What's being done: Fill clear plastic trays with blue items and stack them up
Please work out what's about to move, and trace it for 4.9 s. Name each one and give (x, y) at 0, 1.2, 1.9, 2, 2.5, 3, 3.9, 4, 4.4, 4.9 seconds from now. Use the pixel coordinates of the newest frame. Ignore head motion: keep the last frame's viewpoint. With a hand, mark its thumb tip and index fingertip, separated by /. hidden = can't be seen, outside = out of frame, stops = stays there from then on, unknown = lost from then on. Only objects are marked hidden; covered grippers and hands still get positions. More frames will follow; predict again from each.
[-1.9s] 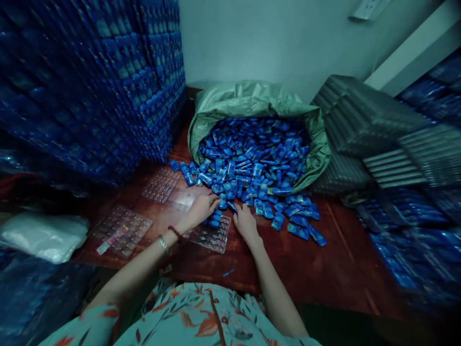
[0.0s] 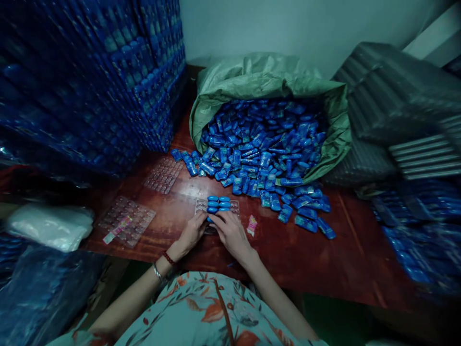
blue packet: (209, 218) (218, 214) stops
blue packet: hidden (224, 181) (195, 220) (206, 230) (217, 222) (215, 221) (216, 227) stops
blue packet: hidden (256, 205) (248, 226) (238, 225) (227, 226) (228, 225) (227, 232) stops
blue packet: hidden hidden hidden hidden hidden hidden (229, 181) (229, 182) (189, 202) (211, 237)
blue packet: hidden hidden hidden hidden hidden hidden (241, 193) (242, 195) (251, 229) (224, 240)
left hand: (207, 220)/(212, 219) (216, 184)/(223, 177) (190, 220)/(188, 214) (200, 232)/(201, 227) (213, 236)/(221, 232) (206, 232)/(215, 222) (231, 189)/(233, 177) (231, 186)/(232, 176) (192, 206)/(190, 195) (201, 241)/(211, 233)
right hand: (214, 224)/(207, 216) (252, 206)/(250, 201) (246, 227)/(243, 217) (242, 228)/(235, 221) (232, 235)/(223, 234) (222, 236)/(217, 227) (241, 196)/(246, 193) (244, 200)/(246, 196) (258, 232)/(257, 226) (230, 245)/(222, 239)

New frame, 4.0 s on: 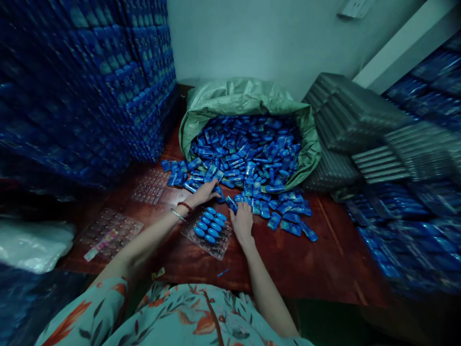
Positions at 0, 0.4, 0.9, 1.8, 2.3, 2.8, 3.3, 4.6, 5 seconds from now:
blue packet: (218, 191) (181, 211) (200, 245) (203, 239) (200, 238) (196, 238) stops
blue packet: (231, 203) (240, 235) (212, 246) (215, 240) (212, 241) stops
blue packet: hidden (199, 201) (199, 201) (199, 201) (199, 201) (199, 201) (195, 202) (194, 210) (194, 210)
blue packet: hidden hidden hidden hidden (239, 205) (237, 203) (232, 213) (226, 217) (226, 217)
blue packet: hidden hidden hidden hidden hidden hidden hidden (190, 189) (179, 197)
blue packet: hidden hidden hidden hidden hidden hidden hidden (209, 186) (229, 188)
left hand: (220, 195)/(220, 185) (181, 215)/(179, 204) (190, 251)/(200, 242) (201, 238)/(200, 231) (225, 229)/(225, 211) (201, 195)/(199, 191) (197, 194)/(201, 189) (194, 186)/(188, 182) (178, 198)/(179, 197)
right hand: (232, 207)/(234, 204) (245, 239)/(244, 233) (219, 253)/(211, 248) (217, 245)/(212, 246) (243, 228)/(238, 222) (238, 208)/(240, 199) (235, 216)/(230, 209) (210, 185)/(213, 179) (229, 188)/(230, 181)

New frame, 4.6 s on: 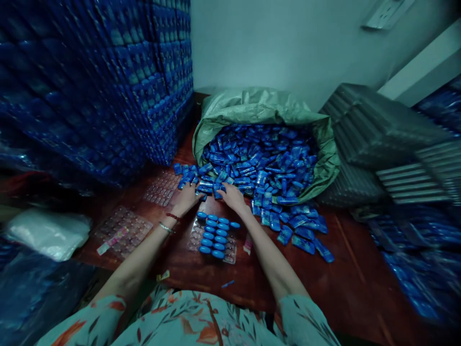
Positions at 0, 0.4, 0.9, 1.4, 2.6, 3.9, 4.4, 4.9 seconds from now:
clear plastic tray: (213, 239) (213, 239) (213, 239) (213, 239) (213, 239) (202, 236) stops
blue packet: (200, 193) (189, 203) (197, 220) (201, 217) (193, 215) (193, 215) (193, 215) hidden
blue packet: (219, 192) (239, 196) (233, 232) (231, 230) (224, 226) stops
blue packet: hidden hidden hidden hidden (180, 218) (184, 227) hidden hidden
blue packet: hidden hidden hidden hidden (236, 242) (219, 230) (222, 235) (222, 235)
left hand: (204, 191)/(198, 187) (188, 201)/(189, 200) (190, 224)/(196, 218) (199, 229)/(203, 229) (179, 221)/(184, 217) (179, 234)/(188, 233) (181, 235)/(192, 226) (196, 212)/(202, 209)
right hand: (220, 191)/(223, 185) (239, 196)/(240, 189) (239, 240)/(235, 235) (236, 235)/(232, 234) (244, 249)/(238, 241) (221, 236)/(214, 235) (252, 171)/(259, 167) (223, 185)/(224, 178)

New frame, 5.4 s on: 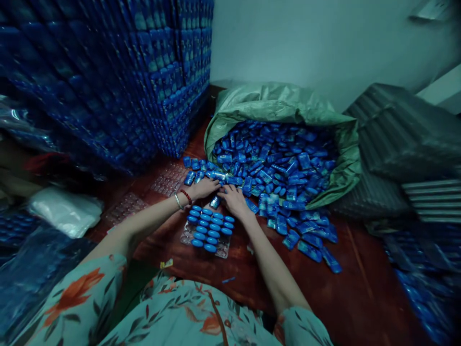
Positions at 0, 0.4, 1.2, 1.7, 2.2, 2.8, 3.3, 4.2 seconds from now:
blue packet: (216, 185) (181, 200) (190, 225) (189, 227) (189, 227) (189, 227) hidden hidden
blue packet: (223, 191) (235, 206) (225, 237) (224, 236) (224, 236) (224, 236) hidden hidden
blue packet: hidden hidden hidden (191, 178) (196, 180) (165, 202) (184, 232) (183, 243)
blue packet: hidden hidden (236, 211) (237, 212) (247, 226) (229, 246) (219, 242) (220, 239)
left hand: (215, 189)/(219, 189) (177, 199)/(179, 195) (184, 232)/(194, 227) (184, 215)/(190, 213) (192, 183)/(194, 177) (166, 205)/(163, 204) (178, 234)/(188, 231) (178, 248)/(185, 235)
right hand: (224, 198)/(217, 194) (237, 210)/(235, 199) (229, 245)/(220, 242) (241, 219)/(240, 211) (253, 232)/(251, 227) (234, 250)/(229, 244) (224, 249)/(216, 250) (237, 204)/(238, 193)

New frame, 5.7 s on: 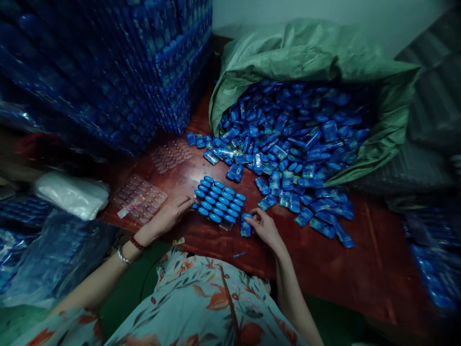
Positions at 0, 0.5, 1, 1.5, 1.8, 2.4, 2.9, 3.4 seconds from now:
blue packet: hidden hidden hidden hidden hidden hidden (236, 172) (201, 175)
blue packet: hidden hidden hidden hidden hidden hidden (245, 162) (241, 179)
left hand: (188, 208)/(198, 203) (182, 213)/(193, 205) (185, 208)/(199, 207) (184, 214)/(198, 209) (184, 213)/(197, 208) (189, 195)/(194, 192) (232, 179)/(240, 167) (202, 175)/(209, 170)
right hand: (246, 216)/(248, 216) (241, 222)/(246, 218) (248, 218)/(244, 212) (249, 217)/(242, 213) (247, 216)/(246, 205) (242, 218)/(242, 205) (236, 180)/(238, 163) (242, 185)/(239, 175)

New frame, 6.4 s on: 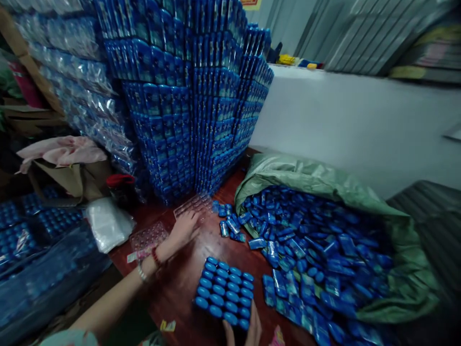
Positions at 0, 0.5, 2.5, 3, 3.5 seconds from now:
clear plastic tray: (225, 293) (210, 243) (190, 202) stops
clear plastic tray: (193, 209) (173, 221) (206, 297) stops
left hand: (196, 228)/(200, 217) (172, 242)/(176, 222) unknown
right hand: (230, 316)/(254, 302) (214, 256)/(223, 243) (220, 235)/(221, 225) (255, 257)/(250, 249) (252, 257)/(249, 249)

